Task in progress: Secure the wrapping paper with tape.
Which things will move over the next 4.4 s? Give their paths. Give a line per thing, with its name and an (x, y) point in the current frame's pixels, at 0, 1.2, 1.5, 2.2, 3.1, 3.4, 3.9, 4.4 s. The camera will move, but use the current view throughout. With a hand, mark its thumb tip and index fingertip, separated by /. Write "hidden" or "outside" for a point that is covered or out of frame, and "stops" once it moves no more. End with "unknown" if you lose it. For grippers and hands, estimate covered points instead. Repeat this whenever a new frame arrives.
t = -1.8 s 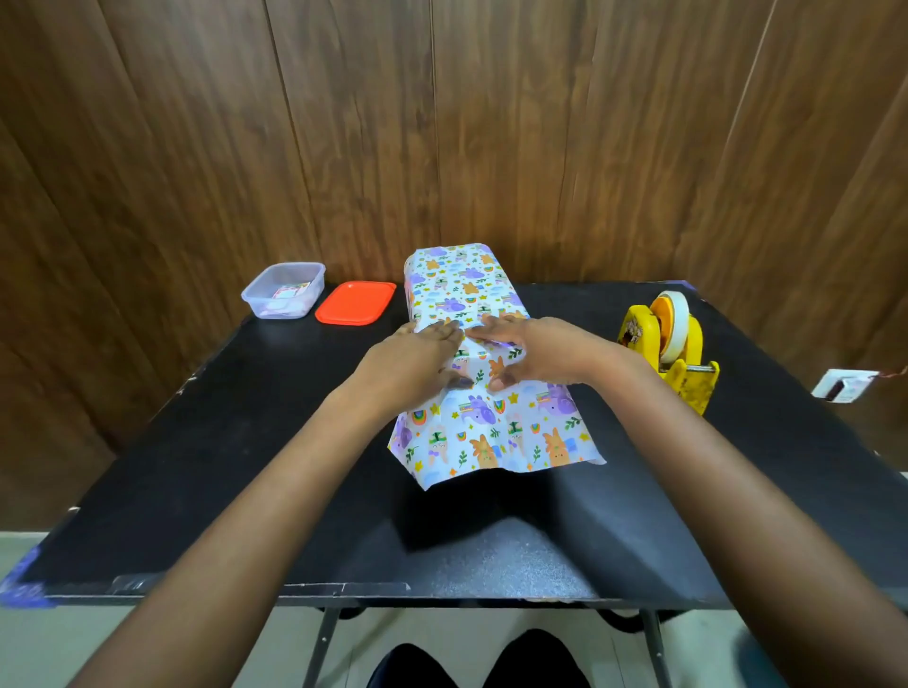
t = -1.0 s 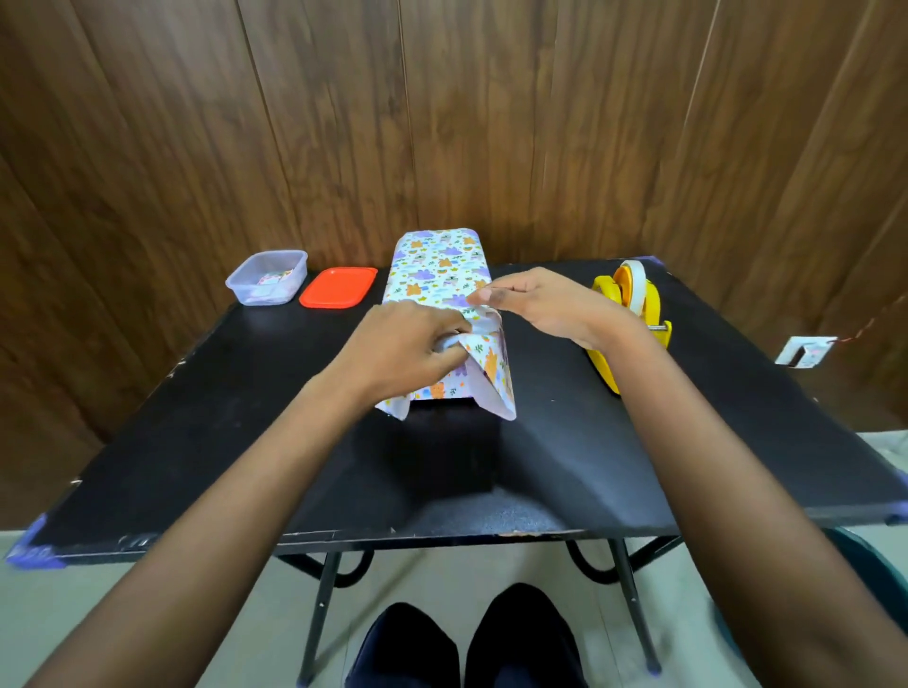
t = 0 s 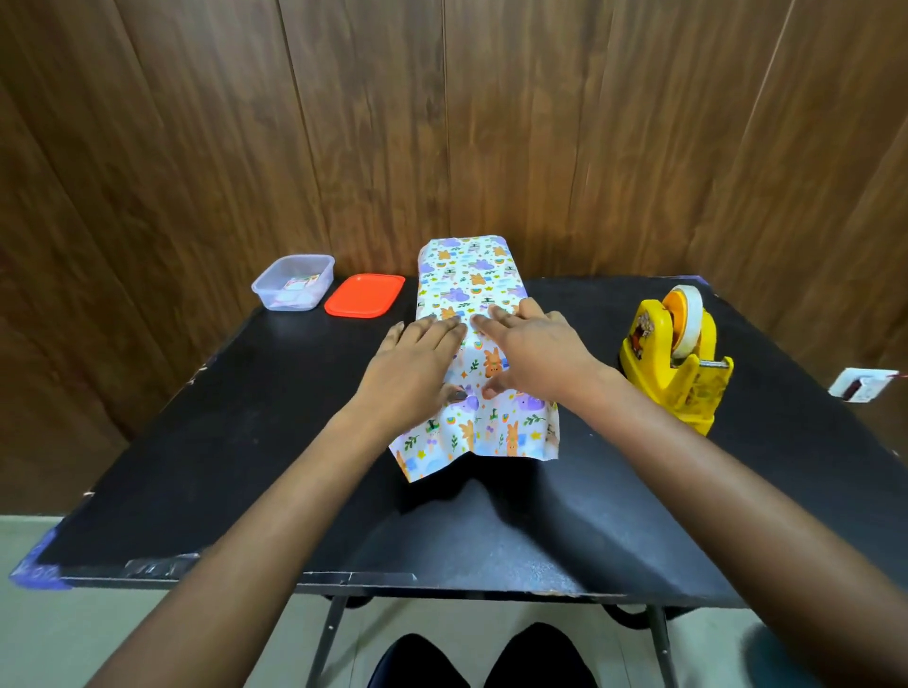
left hand: (467, 387)/(464, 312) (471, 361)/(457, 374) (464, 384)/(458, 373) (475, 431)/(458, 427) (536, 348)/(566, 337) (532, 353)/(564, 342) (526, 364)/(567, 316) (469, 354)/(486, 310)
right hand: (477, 384)/(468, 303) (471, 420)/(468, 371) (502, 398)/(500, 369) (541, 436)/(531, 409) (571, 395)/(555, 408) (574, 406)/(573, 408) (574, 372)/(598, 362) (531, 333)/(534, 329)

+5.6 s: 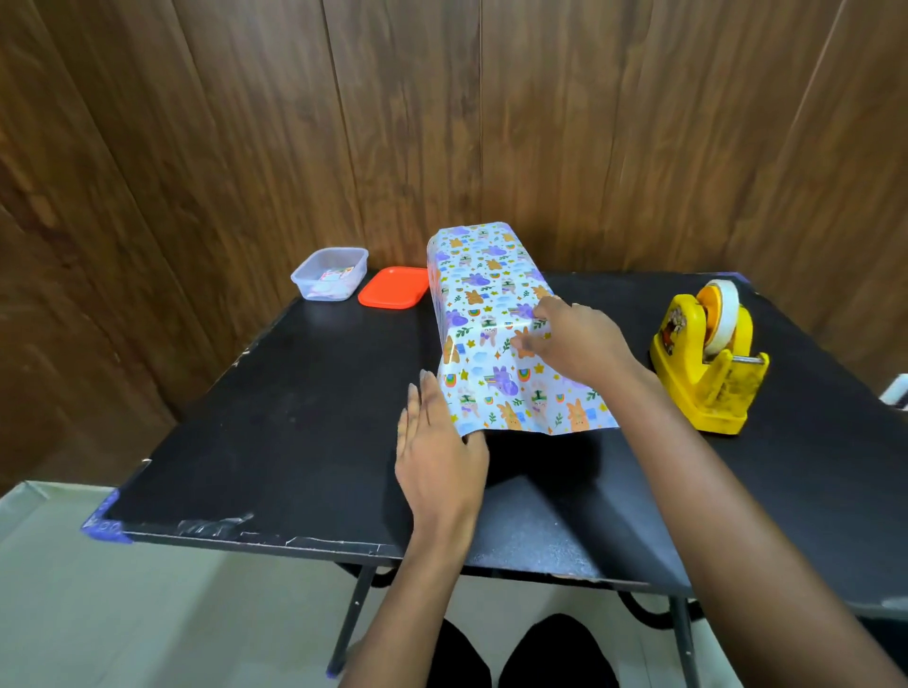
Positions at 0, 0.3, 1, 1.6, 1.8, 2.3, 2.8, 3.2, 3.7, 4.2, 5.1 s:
left hand: (460, 421)/(424, 367) (463, 430)/(436, 385) (436, 414)/(443, 372) (449, 441)/(451, 385) (452, 342)/(453, 303) (475, 356)/(473, 287) (479, 353)/(472, 288) (470, 362)/(465, 291) (511, 339)/(502, 297) (508, 339)/(505, 295) (503, 355)/(508, 293)
right hand: (513, 331)/(538, 311) (514, 329)/(540, 311) (487, 328)/(510, 304) (491, 329)/(506, 300) (502, 329)/(505, 297) (522, 362)/(501, 305) (509, 354)/(501, 289) (498, 343)/(498, 287) (582, 358)/(572, 368) (555, 435)/(547, 404) (608, 410)/(593, 372)

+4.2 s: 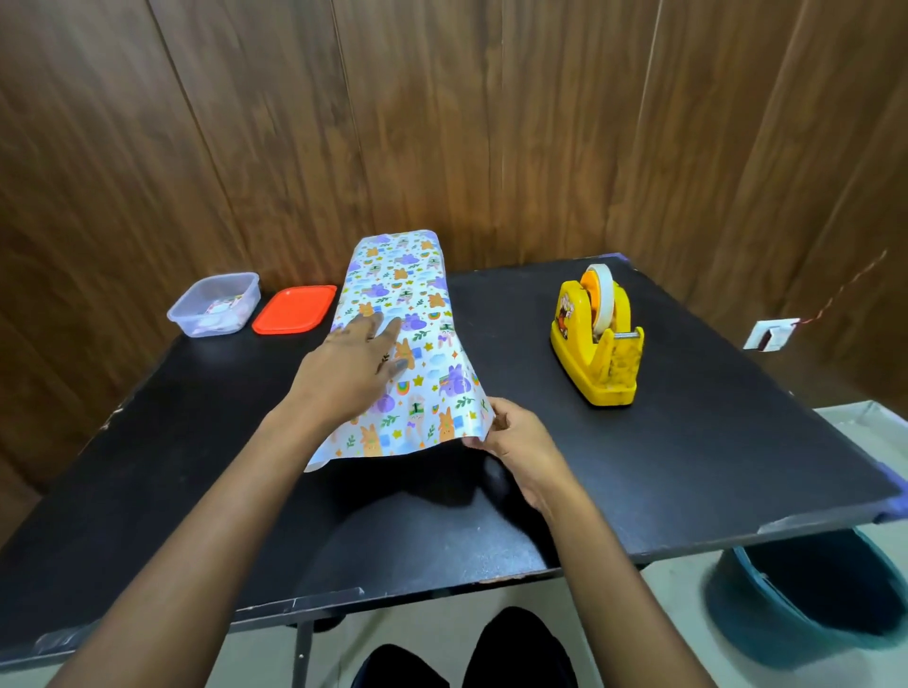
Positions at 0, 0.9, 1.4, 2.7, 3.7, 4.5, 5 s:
piece of clear tape: hidden hidden hidden hidden (625, 345) (399, 438) (408, 406)
left hand: (406, 352)/(398, 307) (404, 369)/(400, 305) (379, 411)/(379, 336) (381, 403)/(391, 325) (378, 400)/(392, 325) (398, 409)/(394, 325) (401, 397)/(394, 324)
right hand: (468, 440)/(456, 410) (513, 406)/(495, 371) (418, 363)/(409, 298) (607, 330)/(630, 325) (631, 334)/(622, 348) (419, 452)/(400, 448) (417, 421)/(411, 408)

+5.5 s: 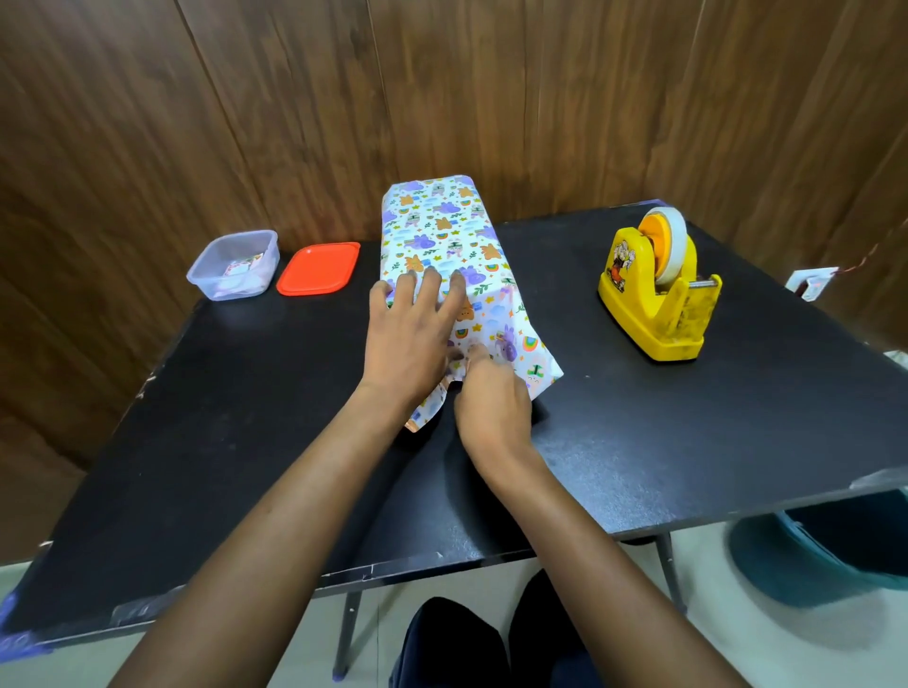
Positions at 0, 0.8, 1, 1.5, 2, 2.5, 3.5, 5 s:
left hand: (454, 351)/(446, 279) (450, 352)/(445, 279) (448, 351)/(446, 277) (438, 348)/(446, 276) (436, 350)/(444, 280) (441, 360)/(441, 279) (431, 345)/(423, 301) (419, 307)/(424, 311)
right hand: (483, 371)/(475, 351) (471, 372)/(464, 373) (471, 366)/(468, 358) (474, 356)/(479, 357) (487, 360)/(472, 359) (500, 301)/(496, 309) (506, 257)/(513, 267) (517, 288)/(518, 305)

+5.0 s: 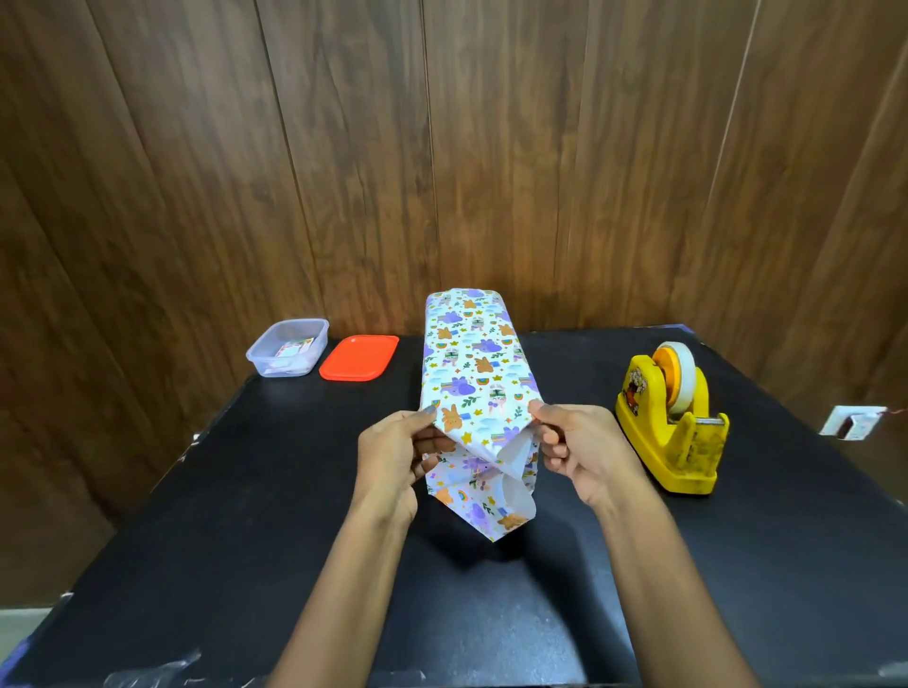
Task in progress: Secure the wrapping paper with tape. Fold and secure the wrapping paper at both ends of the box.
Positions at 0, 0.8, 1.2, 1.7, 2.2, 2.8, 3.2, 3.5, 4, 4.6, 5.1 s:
left hand: (437, 413)/(439, 418) (452, 430)/(444, 446) (467, 437)/(469, 439) (430, 411)/(434, 424) (459, 431)/(462, 417) (450, 424)/(453, 413) (445, 419)/(434, 421) (508, 431)/(486, 426) (489, 438)/(488, 450) (491, 435)/(489, 448) (480, 443)/(476, 445)
right hand: (528, 405)/(527, 421) (516, 419)/(539, 447) (489, 443)/(520, 463) (483, 456)/(485, 462) (467, 456)/(479, 475) (522, 438)/(522, 439) (505, 436)/(499, 444) (506, 433)/(502, 445) (513, 435)/(511, 432) (509, 444)/(509, 436) (500, 453)/(506, 452)

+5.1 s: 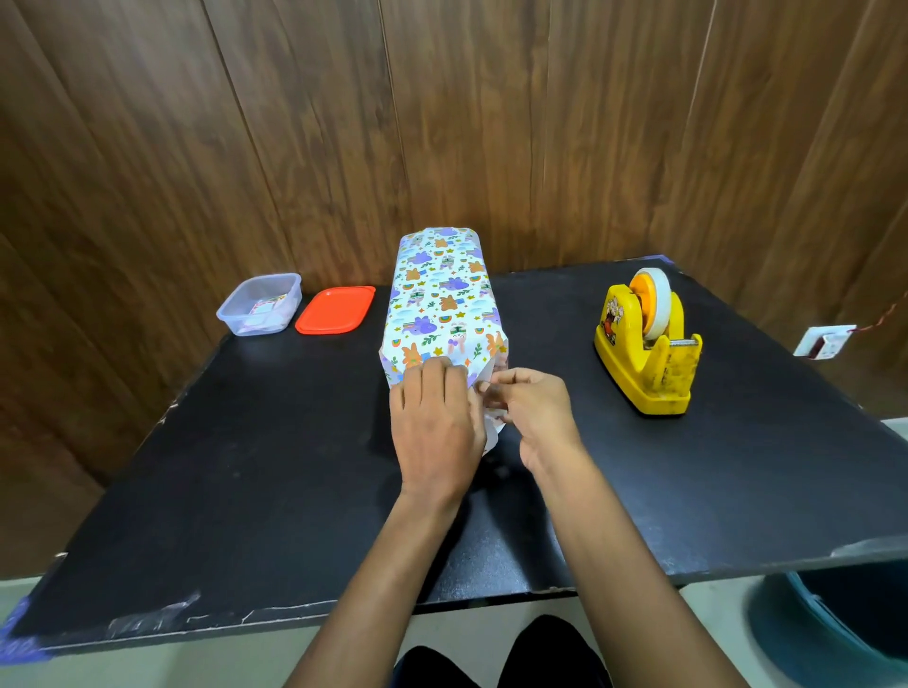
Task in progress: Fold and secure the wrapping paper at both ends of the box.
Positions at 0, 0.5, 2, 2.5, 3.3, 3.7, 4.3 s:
left hand: (457, 380)/(453, 382) (448, 388)/(456, 406) (431, 376)/(431, 390) (427, 382)/(427, 390) (423, 366)/(405, 313) (428, 362)/(413, 327) (405, 352)/(411, 355)
right hand: (478, 389)/(483, 387) (484, 378)/(477, 371) (474, 364)/(475, 370) (477, 369)/(480, 369) (487, 359)/(456, 309) (495, 345)/(492, 341) (493, 311)/(484, 343)

